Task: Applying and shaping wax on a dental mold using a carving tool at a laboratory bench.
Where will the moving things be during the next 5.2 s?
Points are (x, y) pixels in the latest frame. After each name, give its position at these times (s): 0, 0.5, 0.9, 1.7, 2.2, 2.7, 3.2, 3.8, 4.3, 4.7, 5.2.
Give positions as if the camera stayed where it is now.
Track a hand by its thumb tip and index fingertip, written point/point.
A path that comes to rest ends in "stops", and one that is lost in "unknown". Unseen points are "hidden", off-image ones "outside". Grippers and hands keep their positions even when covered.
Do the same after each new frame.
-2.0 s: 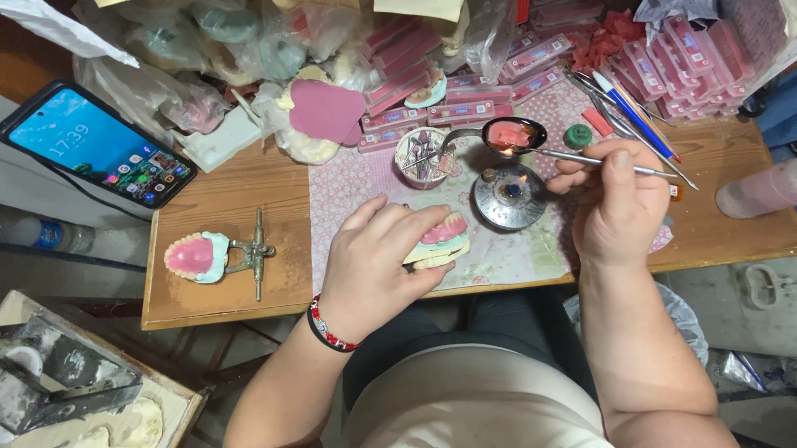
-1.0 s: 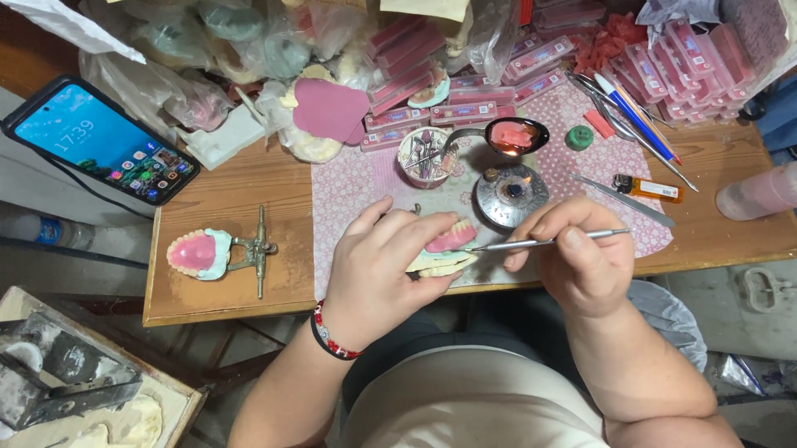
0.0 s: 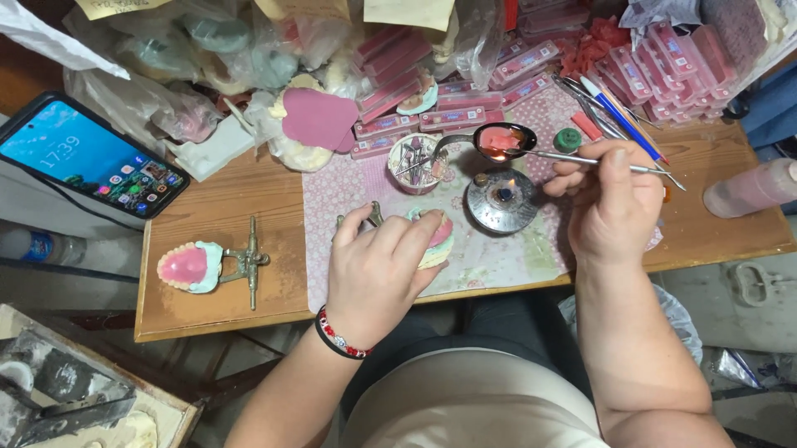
metal wax carving tool: (588, 161) (581, 164) (523, 245) (491, 294) (578, 170) (552, 224) (510, 265) (523, 248) (529, 240) (533, 234) (520, 225)
lower denture mold on brass articulator frame: (431, 240) (428, 238) (426, 240) (426, 240) (427, 239) (427, 241) (426, 241) (424, 242) (424, 243) (423, 245) (409, 253)
left hand: (440, 263)/(436, 225) (428, 262)/(430, 213) (440, 273)/(438, 221) (437, 273)/(440, 222) (437, 268)/(439, 222) (434, 269)/(436, 223) (435, 268)/(432, 225) (433, 267)/(433, 224) (432, 269)/(430, 227) (428, 276)/(425, 230) (412, 279)/(402, 235)
right hand: (613, 150)/(585, 154) (599, 153)/(574, 154) (543, 244)/(521, 240) (494, 311)/(479, 292) (594, 159)/(572, 161) (571, 217)/(541, 219) (517, 266)/(499, 262) (533, 244)/(519, 239) (540, 233)/(527, 230) (543, 228)/(529, 226) (509, 265)/(503, 244)

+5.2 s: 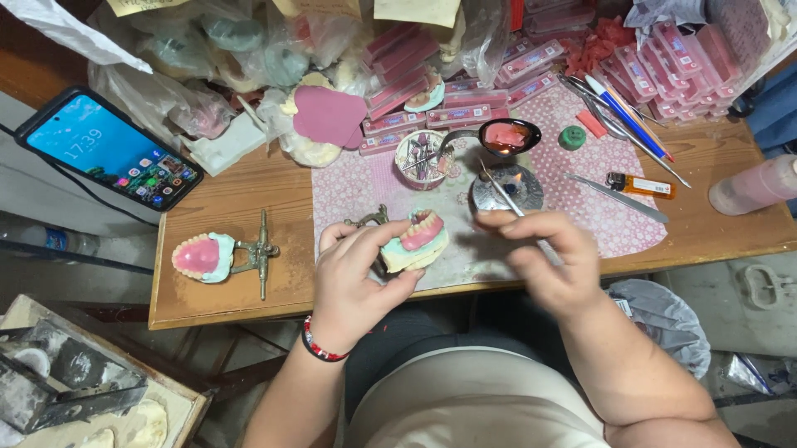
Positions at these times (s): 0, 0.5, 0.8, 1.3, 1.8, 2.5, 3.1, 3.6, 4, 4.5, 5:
metal wax carving tool: (523, 217) (477, 229) (482, 239) (514, 248) (511, 247) (581, 208) (582, 214) (572, 196) (581, 160) (583, 179) (541, 224)
lower denture mold on brass articulator frame: (413, 244) (418, 272) (423, 276) (440, 264) (439, 281) (361, 225) (372, 218) (423, 207) (425, 211) (425, 214) (438, 214)
left hand: (417, 270)/(407, 226) (420, 300)/(415, 255) (424, 299)/(424, 260) (419, 307)/(326, 194) (429, 347)/(427, 227) (406, 269)/(318, 194) (415, 258)/(332, 189) (452, 243)/(392, 177) (444, 245)/(400, 178) (444, 242)/(392, 183) (443, 235)/(412, 180)
right hand: (512, 254)/(506, 235) (441, 282)/(467, 257) (448, 288)/(471, 270) (471, 289)/(494, 284) (480, 300)/(490, 298) (597, 204)/(570, 189) (591, 211)/(568, 195) (598, 184)/(568, 186) (597, 151)/(577, 150) (619, 174)/(588, 173) (551, 216)/(528, 219)

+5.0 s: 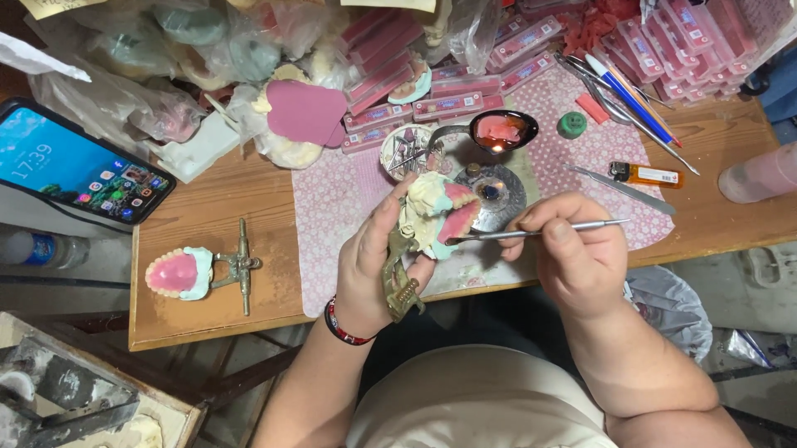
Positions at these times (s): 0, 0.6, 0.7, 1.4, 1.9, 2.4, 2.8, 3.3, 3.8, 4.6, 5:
metal wax carving tool: (539, 231) (542, 242) (547, 244) (511, 292) (531, 291) (622, 202) (577, 206) (573, 199) (570, 201) (526, 270) (527, 274)
lower denture mold on brass articulator frame: (426, 225) (425, 225) (425, 225) (423, 223) (421, 223) (406, 223) (397, 221) (402, 220) (405, 220) stops
left hand: (433, 246)/(395, 191) (431, 249)/(395, 192) (428, 249)/(394, 192) (423, 247)/(387, 187) (422, 249)/(380, 188) (430, 254)/(357, 183) (428, 257)/(346, 180) (380, 211)/(370, 181) (431, 252)/(376, 180) (427, 251)/(363, 189) (428, 247)/(362, 186)
right hand: (550, 223)/(525, 225) (545, 239)/(525, 238) (546, 242)/(528, 238) (500, 305)/(492, 291) (522, 313)/(506, 286) (626, 192)/(604, 191) (610, 203)/(581, 204) (594, 187)/(564, 194) (588, 189)/(560, 196) (523, 294)/(502, 268) (520, 299)/(500, 273)

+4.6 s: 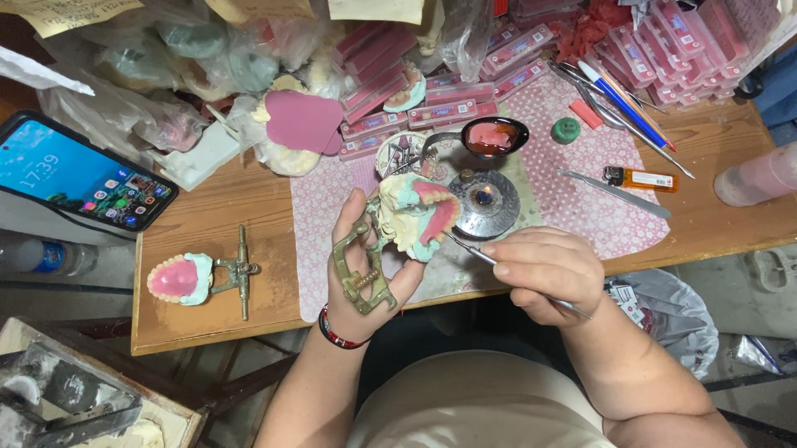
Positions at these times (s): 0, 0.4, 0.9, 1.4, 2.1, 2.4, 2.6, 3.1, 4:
metal wax carving tool: (516, 274) (517, 278) (547, 262) (547, 222) (549, 223) (549, 223) (550, 223) (596, 169) (533, 230)
left hand: (420, 256)/(357, 196) (421, 252)/(356, 192) (429, 256)/(353, 190) (429, 258)/(346, 199) (431, 258)/(353, 197) (425, 258)/(354, 199) (426, 252)/(357, 200) (423, 248)/(355, 197) (419, 258)/(373, 219)
right hand: (512, 298)/(493, 273) (510, 303)/(491, 277) (549, 287)/(524, 255) (546, 217)/(524, 216) (548, 215)/(527, 216) (548, 216)/(526, 218) (550, 217)/(527, 218) (620, 159)/(589, 160) (562, 218)/(531, 221)

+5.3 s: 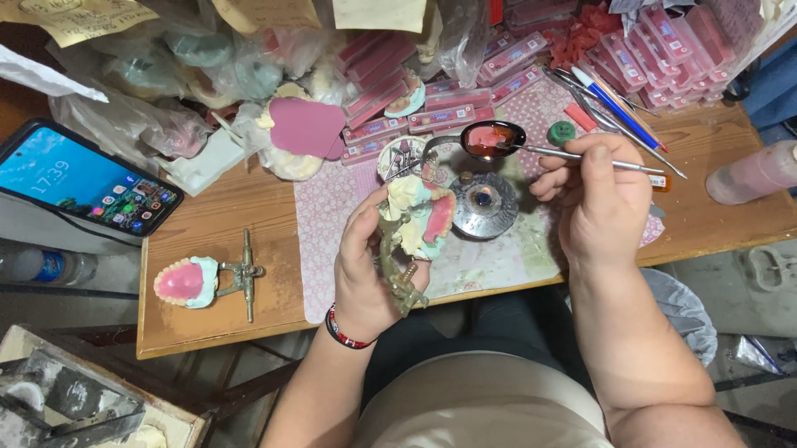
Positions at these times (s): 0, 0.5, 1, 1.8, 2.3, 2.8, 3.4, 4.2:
metal wax carving tool: (585, 158) (579, 165) (511, 239) (556, 218) (569, 154) (549, 196) (494, 234) (576, 157)
left hand: (420, 248)/(367, 200) (428, 256)/(396, 209) (424, 256)/(401, 211) (420, 259)/(387, 207) (414, 262)/(377, 204) (414, 262)/(381, 202) (416, 265)/(390, 203) (405, 269)/(381, 201)
right hand: (602, 146)/(576, 148) (593, 155)/(564, 155) (500, 237)/(486, 238) (539, 212)/(514, 210) (587, 141)/(565, 144) (560, 185)/(536, 188) (481, 233)/(473, 241) (591, 144)/(569, 147)

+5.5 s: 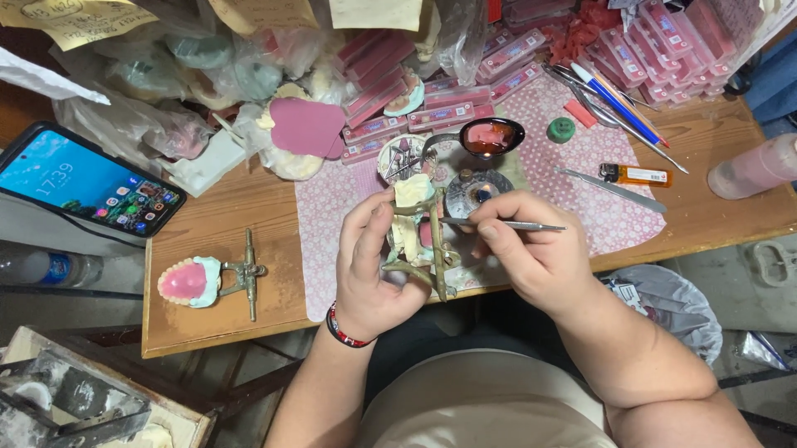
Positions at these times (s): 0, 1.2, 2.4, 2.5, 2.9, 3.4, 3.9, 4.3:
metal wax carving tool: (496, 223) (591, 155) (585, 174) (585, 174) (573, 164) (575, 167) (527, 216) (524, 230)
lower denture mold on brass articulator frame: (416, 228) (413, 229) (388, 220) (388, 221) (404, 221) (420, 231) stops
left hand: (412, 267)/(385, 201) (425, 273)/(368, 198) (389, 273)/(346, 195) (390, 272)/(346, 195) (412, 283)/(365, 193) (424, 294)/(383, 189) (431, 292)/(396, 178) (431, 291)/(396, 179)
right hand: (480, 222)/(473, 224) (621, 143)/(595, 147) (615, 161)/(589, 166) (615, 162)/(590, 167) (581, 153)/(564, 153) (579, 158)/(560, 155) (539, 214)/(519, 215) (526, 233)/(514, 228)

